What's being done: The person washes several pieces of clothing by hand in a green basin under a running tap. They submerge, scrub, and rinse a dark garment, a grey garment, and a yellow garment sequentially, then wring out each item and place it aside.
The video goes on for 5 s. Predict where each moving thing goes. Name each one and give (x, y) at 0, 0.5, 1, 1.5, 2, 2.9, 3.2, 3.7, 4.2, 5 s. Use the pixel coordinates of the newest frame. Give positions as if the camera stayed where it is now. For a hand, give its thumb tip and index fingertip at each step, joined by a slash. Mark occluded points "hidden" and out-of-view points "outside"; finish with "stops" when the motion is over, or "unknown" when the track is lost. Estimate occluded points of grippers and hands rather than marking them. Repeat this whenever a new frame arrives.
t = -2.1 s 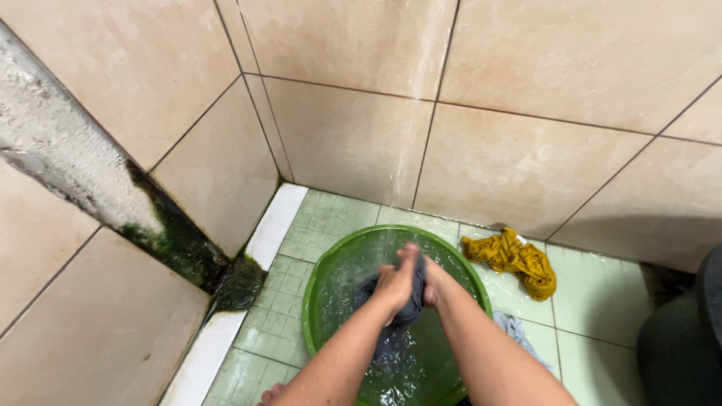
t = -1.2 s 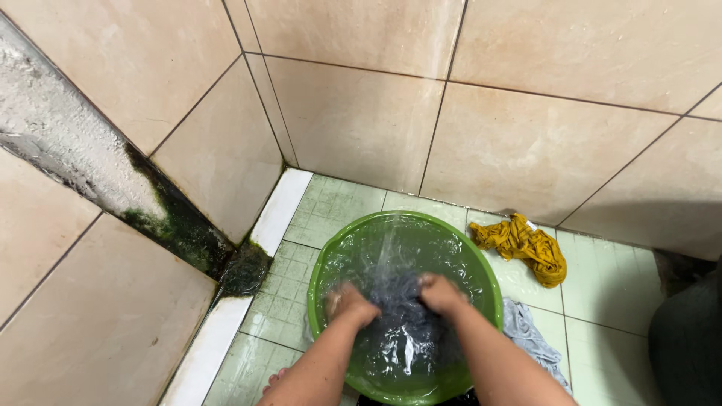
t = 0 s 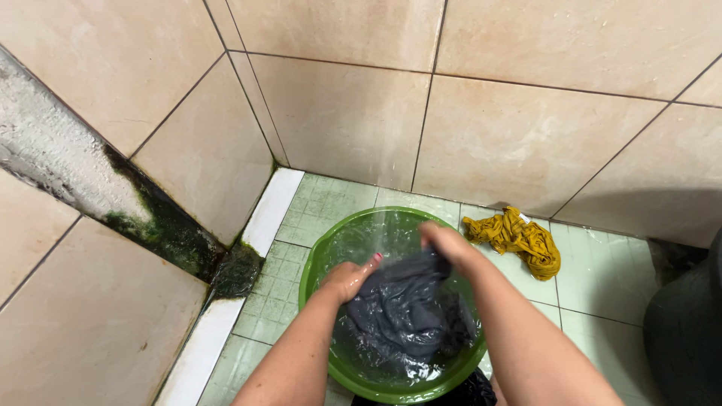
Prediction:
dark grey garment: (404, 307) (396, 312) (387, 317) (405, 128) (397, 240) (409, 249) (408, 253) (421, 174) (364, 281) (434, 259)
left hand: (377, 262)/(362, 277) (356, 281)/(355, 285) (341, 302)/(346, 276) outside (362, 246)/(357, 220) (360, 189)/(356, 192) (456, 44)/outside (375, 159)/(344, 139) (390, 298)/(384, 306) (391, 209)/(451, 218)
right hand: (420, 240)/(419, 250) (422, 271)/(427, 268) (430, 296)/(421, 279) outside (417, 231)/(417, 225) (460, 188)/(441, 177) (364, 43)/(350, 38) (530, 173)/(529, 92) (398, 309)/(402, 284) (466, 291)/(430, 263)

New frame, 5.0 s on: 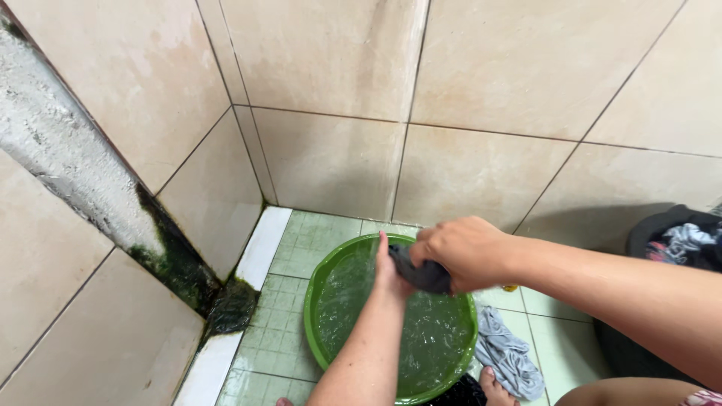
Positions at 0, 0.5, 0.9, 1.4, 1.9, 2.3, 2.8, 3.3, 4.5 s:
dark grey garment: (420, 271) (428, 250) (385, 316) (419, 276) (446, 257) (432, 249) (452, 256) (446, 255) (466, 213)
left hand: (378, 233)/(428, 238) (390, 242)/(425, 242) (348, 312)/(352, 312) (385, 242)/(421, 262) (410, 238)/(451, 252) (423, 245)/(463, 241) (434, 246)/(480, 259) (463, 253)/(462, 255) (467, 214)/(487, 223)
right hand: (452, 288)/(422, 268) (421, 214)/(423, 215) (402, 337)/(405, 304) (421, 260)/(413, 237) (463, 235)/(444, 218) (462, 252)/(441, 237) (505, 225)/(458, 208) (420, 226)/(427, 221) (457, 160)/(462, 187)

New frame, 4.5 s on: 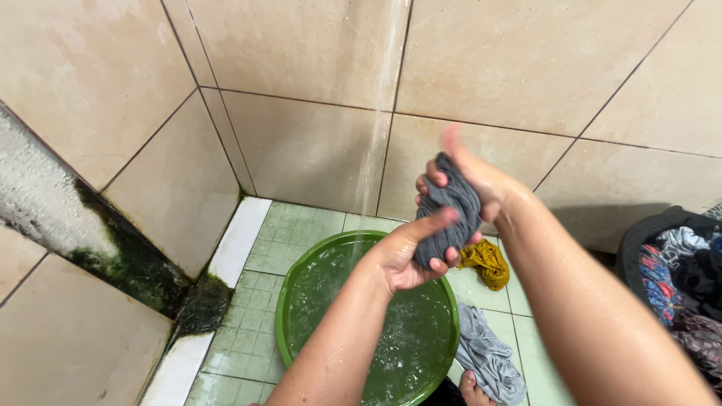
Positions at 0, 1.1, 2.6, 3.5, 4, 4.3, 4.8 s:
dark grey garment: (448, 214) (429, 304) hidden hidden hidden hidden hidden
light grey garment: (489, 354) (489, 354) (465, 344) (381, 210) (346, 283) (350, 302) (353, 300)
left hand: (448, 216)/(471, 226) (451, 287)/(457, 274) (401, 317)/(394, 302) (332, 254)/(348, 245) (326, 306)/(319, 294) (338, 314)/(335, 315) (313, 295)/(300, 293)
right hand: (440, 154)/(445, 184) (405, 259)/(420, 260) (453, 361)/(481, 320) (410, 166)/(405, 169) (350, 316)/(349, 302) (357, 341)/(353, 328) (375, 308)/(372, 294)

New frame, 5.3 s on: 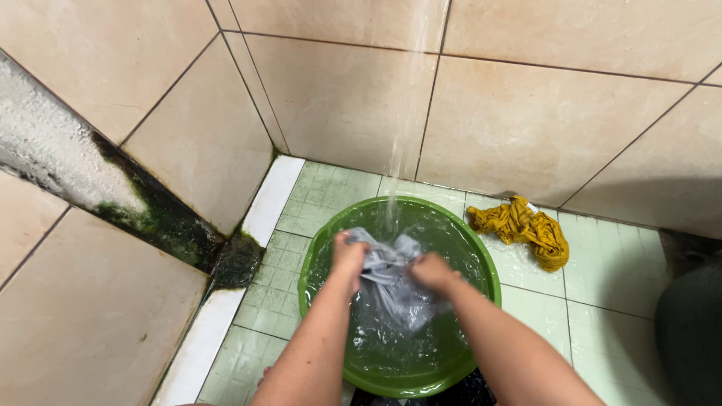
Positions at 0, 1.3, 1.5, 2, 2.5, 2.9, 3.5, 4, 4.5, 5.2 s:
light grey garment: (390, 280) (391, 283) (391, 283) (391, 283) (391, 283) (388, 286) (409, 283) (392, 303) (385, 293) (391, 288)
left hand: (368, 247)/(351, 230) (291, 194)/(345, 197) (294, 191)/(349, 192) (301, 193)/(353, 196) (329, 196)/(366, 206) (355, 251)/(349, 245) (390, 329)/(383, 331) (346, 269)/(350, 255) (389, 253)/(382, 225) (377, 320)/(361, 292)
right hand: (407, 266)/(410, 270) (416, 235)/(418, 230) (397, 224)/(403, 219) (354, 236)/(361, 229) (367, 232)/(364, 234) (381, 214)/(379, 223) (399, 291)/(406, 276) (397, 290)/(412, 283) (386, 261)/(391, 263) (425, 309)/(420, 302)

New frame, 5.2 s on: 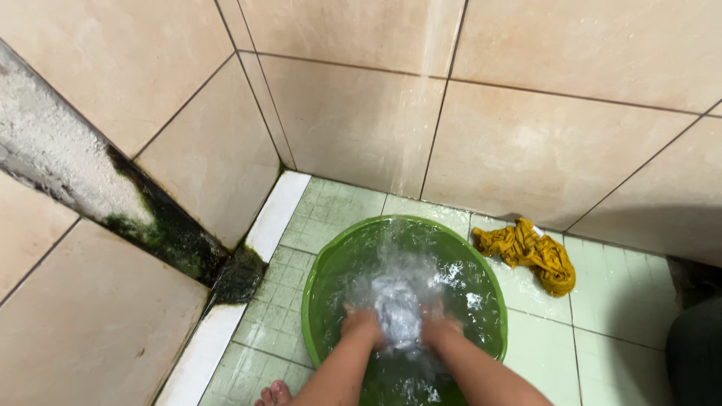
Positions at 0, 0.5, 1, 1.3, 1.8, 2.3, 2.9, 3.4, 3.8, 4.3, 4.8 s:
light grey garment: (398, 307) (404, 271) (465, 188) (396, 281) (406, 299) (431, 266) (429, 166) (377, 281) (402, 301) (447, 283) (474, 255)
left hand: (384, 340)/(368, 310) (345, 187)/(346, 191) (335, 42)/(342, 58) (365, 296)/(362, 274) (391, 312)/(385, 305) (418, 99)/(422, 101) (396, 169)/(373, 142) (389, 300)/(388, 308) (395, 296)/(406, 337) (412, 220)/(453, 242) (465, 256)/(503, 252)
right hand: (433, 330)/(428, 322) (463, 203)/(450, 212) outside (433, 269)/(458, 255) (431, 318)/(437, 311) (433, 136)/(422, 136) (571, 140)/(556, 127) (413, 304)/(408, 290) (440, 321)/(442, 311) (503, 340)/(464, 316) (498, 219)/(460, 212)

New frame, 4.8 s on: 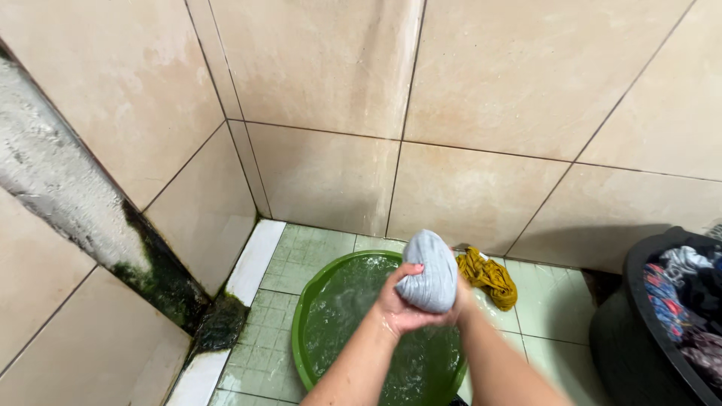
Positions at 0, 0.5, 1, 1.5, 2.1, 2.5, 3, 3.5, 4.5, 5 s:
light grey garment: (429, 272) (440, 271) (441, 264) (434, 280) (410, 299) (570, 293) outside outside hidden hidden
black garment: outside outside outside outside outside outside outside outside outside (461, 394)
left hand: (420, 268)/(449, 265) (416, 260)/(464, 264) (414, 242)/(461, 260) (461, 281)/(456, 281) (438, 322)/(440, 310) (531, 337)/(510, 295) (503, 361)/(498, 333) outside outside (456, 321)/(449, 304)
right hand: (443, 240)/(414, 238) (477, 228)/(451, 238) (469, 219)/(443, 218) (405, 270)/(404, 261) (413, 313)/(412, 306) (541, 263)/(542, 246) (679, 373)/(694, 361) (660, 369)/(694, 364) (581, 296)/(597, 274) (474, 265)/(465, 231)

